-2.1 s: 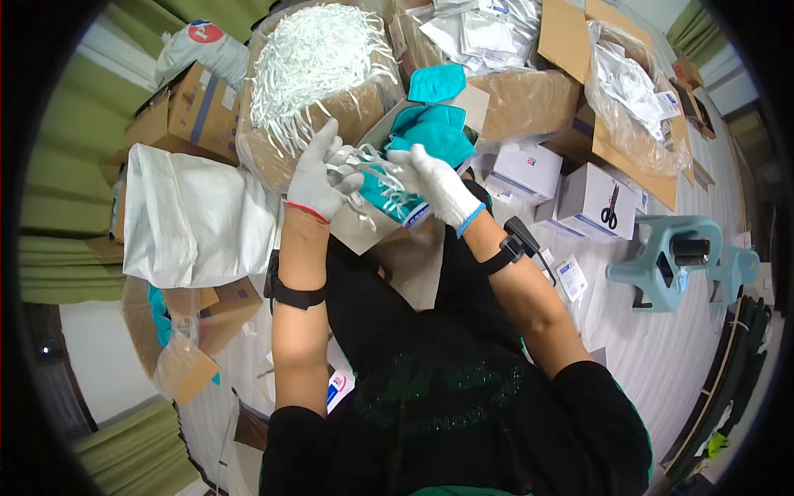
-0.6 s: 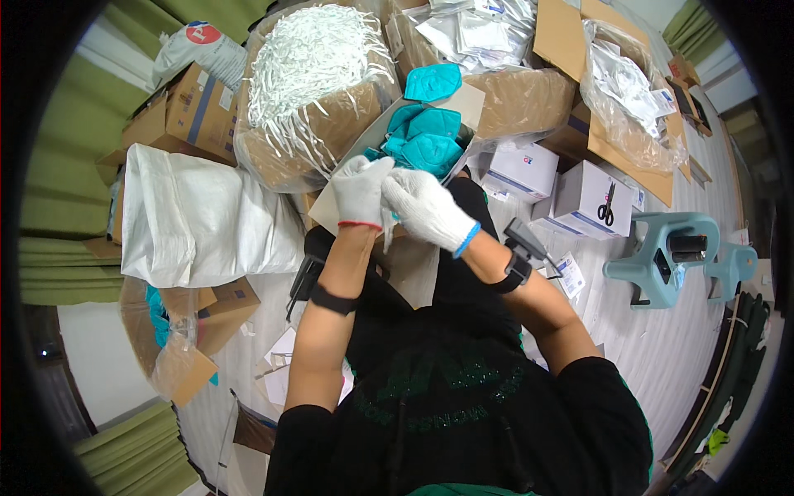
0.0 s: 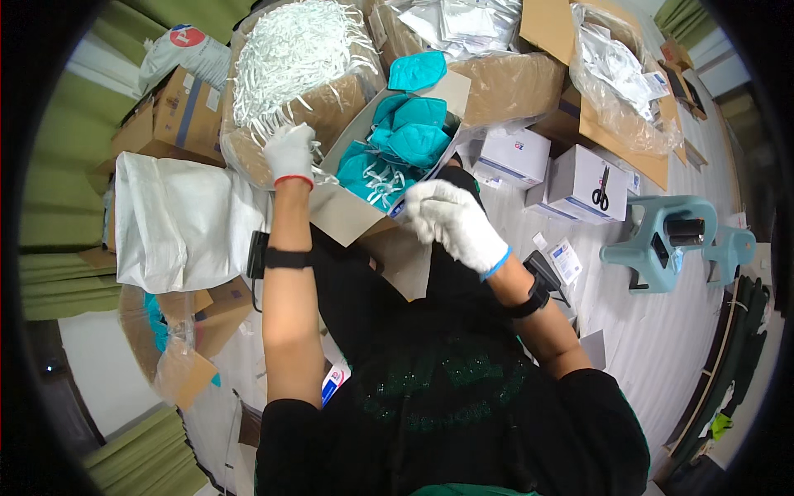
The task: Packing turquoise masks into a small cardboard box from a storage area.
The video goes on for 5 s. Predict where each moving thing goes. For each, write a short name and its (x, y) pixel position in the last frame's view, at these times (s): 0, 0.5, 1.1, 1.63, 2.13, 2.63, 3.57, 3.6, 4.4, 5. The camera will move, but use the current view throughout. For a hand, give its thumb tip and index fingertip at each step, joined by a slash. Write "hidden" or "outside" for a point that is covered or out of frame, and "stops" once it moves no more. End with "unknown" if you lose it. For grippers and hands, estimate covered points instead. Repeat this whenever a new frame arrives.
bunch of white elastic straps: (315, 161) (342, 177) (381, 189) (364, 182) (271, 203) (261, 211) (239, 58) (240, 60) hidden hidden
left hand: (305, 129)/(305, 135) (296, 102)/(289, 132) (389, 182)/(380, 201) (349, 161)/(350, 166) (274, 195)/(281, 202) (258, 200)/(267, 204) (239, 55)/(235, 54) (238, 55)/(234, 55) (367, 194)/(363, 187) (346, 134)/(349, 126)
right hand: (424, 203)/(415, 201) (396, 154)/(362, 195) (386, 198)/(382, 198) (374, 193)/(375, 219) (343, 189)/(343, 198) (297, 127)/(297, 134) (377, 183)/(369, 193) (380, 184)/(372, 193) (417, 191)/(409, 201) (415, 173)/(411, 162)

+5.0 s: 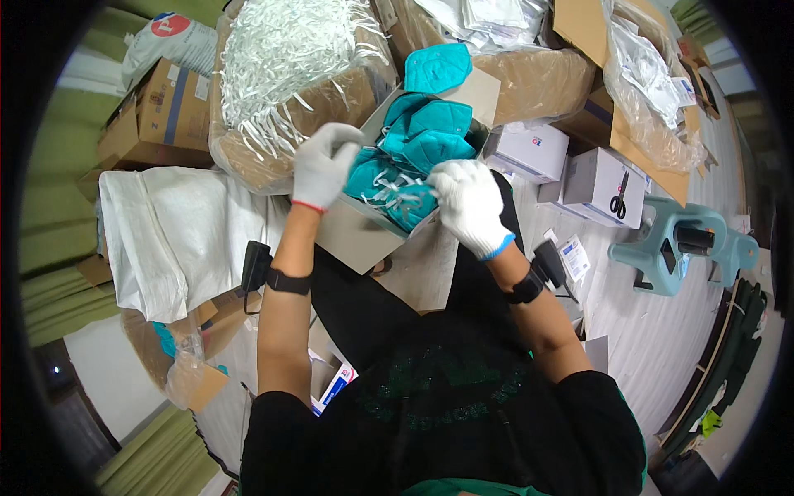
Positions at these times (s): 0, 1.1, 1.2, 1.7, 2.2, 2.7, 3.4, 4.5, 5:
stack of turquoise masks: (432, 151) (382, 160) (380, 162) (391, 150) (408, 133) (424, 162) (489, 176) (422, 160) (432, 178)
bunch of white elastic straps: hidden hidden hidden (405, 223) (408, 211) (383, 214) (467, 259) (406, 252) (388, 210)
left hand: (356, 150)/(359, 139) (345, 149)/(348, 128) (349, 151)/(353, 129) (385, 178)/(385, 155) (394, 168)/(408, 175) (361, 125)/(360, 141) (272, 115)/(289, 129) (415, 194)/(420, 209) (394, 164)/(389, 191)
right hand: (437, 196)/(433, 184) (412, 167)/(417, 151) (407, 162)/(411, 149) (428, 133)/(438, 112) (418, 182)/(416, 162) (402, 214)/(399, 210) (471, 207)/(465, 206) (452, 192)/(448, 177) (415, 214)/(415, 208)

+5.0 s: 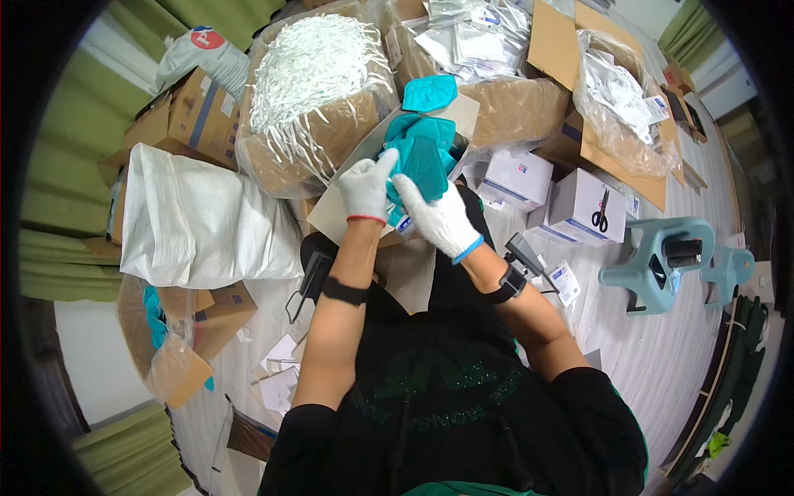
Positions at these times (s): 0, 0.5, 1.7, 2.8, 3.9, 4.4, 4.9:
stack of turquoise masks: (419, 167) (451, 203) (393, 160) hidden hidden (426, 179) (426, 179)
bunch of white elastic straps: (382, 186) (314, 172) (387, 187) (378, 189) (369, 195) (358, 193) (355, 188)
left hand: (390, 155)/(384, 176) (300, 145)/(302, 158) (397, 187)/(385, 190) (361, 175)/(375, 180) (381, 200)/(378, 180) (338, 175)/(346, 174) (354, 167)/(366, 177)
right hand: (402, 179)/(403, 183) (443, 218)/(440, 223) (393, 188)/(395, 196) (395, 193)/(389, 188) (390, 198)/(394, 186) (388, 202)/(391, 200) (383, 228)/(384, 240)

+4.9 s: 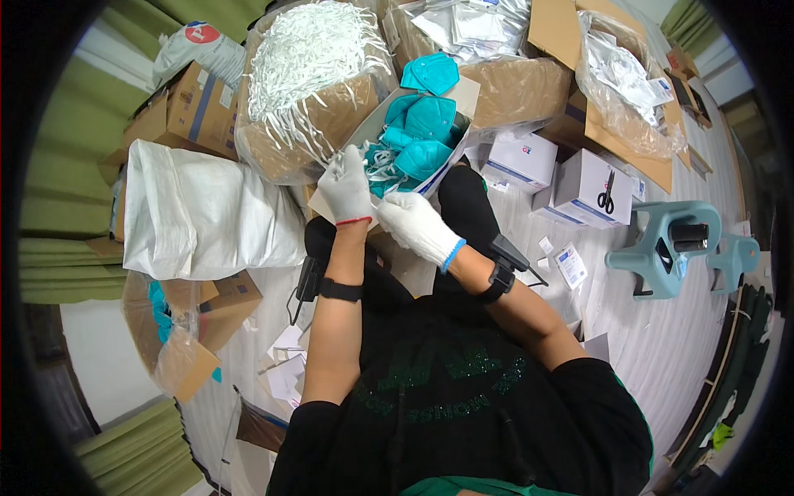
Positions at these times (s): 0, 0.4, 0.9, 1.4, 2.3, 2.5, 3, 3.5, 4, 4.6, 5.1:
bunch of white elastic straps: (354, 171) (378, 156) (385, 149) (339, 149) (392, 170) (403, 172) (336, 149) (371, 177) (374, 176) (396, 184) (379, 168)
left hand: (352, 150)/(365, 160) (370, 140)/(376, 153) (380, 133)/(382, 152) (334, 133)/(339, 142) (389, 160)/(384, 167) (402, 163)/(395, 169) (350, 145)/(348, 151) (390, 174)/(389, 161) (383, 163)/(378, 154) (391, 173)/(381, 176) (361, 160)/(359, 164)
right hand: (383, 211)/(385, 223) (406, 216)/(409, 229) (425, 220)/(429, 233) (431, 207)/(423, 205) (409, 196)/(414, 218) (426, 204)/(429, 226) (440, 224)/(437, 227) (388, 174)/(388, 179) (398, 175)/(397, 177) (408, 208)/(415, 219) (441, 240)/(450, 249)

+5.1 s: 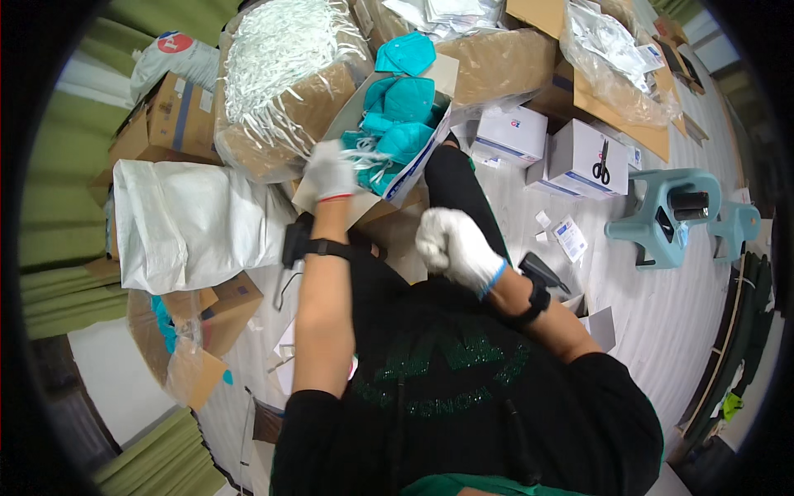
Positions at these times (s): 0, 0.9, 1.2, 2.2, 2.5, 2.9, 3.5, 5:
bunch of white elastic straps: (360, 157) (352, 183) (338, 188) (250, 244) (222, 160) (227, 111) hidden hidden
left hand: (340, 151)/(338, 156) (365, 186)/(357, 184) (333, 173)/(331, 188) (240, 232)/(254, 241) (199, 157)/(217, 159) (227, 104)/(225, 107) (240, 94)/(239, 97) (337, 118)/(323, 102)
right hand: (427, 227)/(438, 235) (380, 169)/(379, 186) (345, 192)/(349, 214) (291, 129)/(289, 132) (360, 173)/(355, 185) (388, 186)/(381, 198) (407, 150)/(404, 148) (369, 132)/(359, 128)

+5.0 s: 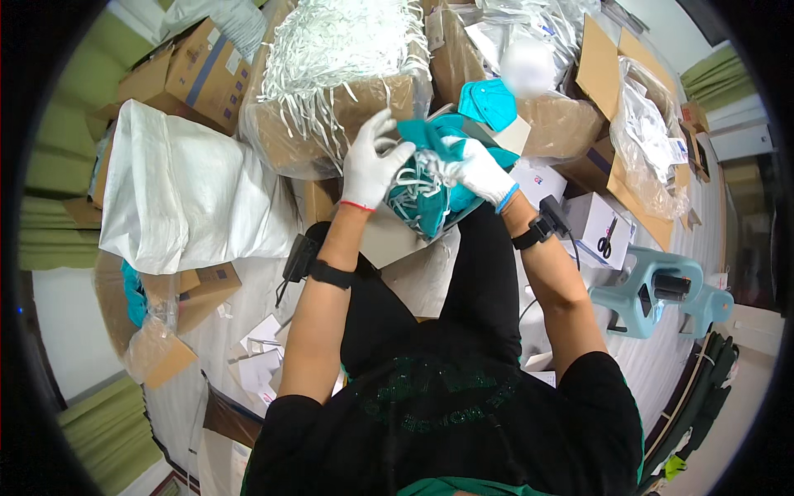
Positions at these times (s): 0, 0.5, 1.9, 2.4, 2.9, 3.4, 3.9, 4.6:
stack of turquoise masks: (428, 136) (391, 118) (432, 162) (415, 163) (390, 152) (414, 140) (418, 162) (440, 165)
left hand: (408, 143)/(394, 118) (367, 120)/(368, 124) (425, 168)/(410, 162) (401, 163)/(391, 145) (376, 154)/(371, 135) (406, 156)/(401, 145) (441, 170)/(443, 165) (453, 195)/(452, 207)
right hand: (435, 168)/(425, 160) (456, 165)/(451, 154) (509, 151)/(500, 129) (491, 145)/(493, 118) (484, 154)/(481, 117) (445, 165)/(441, 181) (471, 153)/(470, 168) (486, 145)/(499, 171)

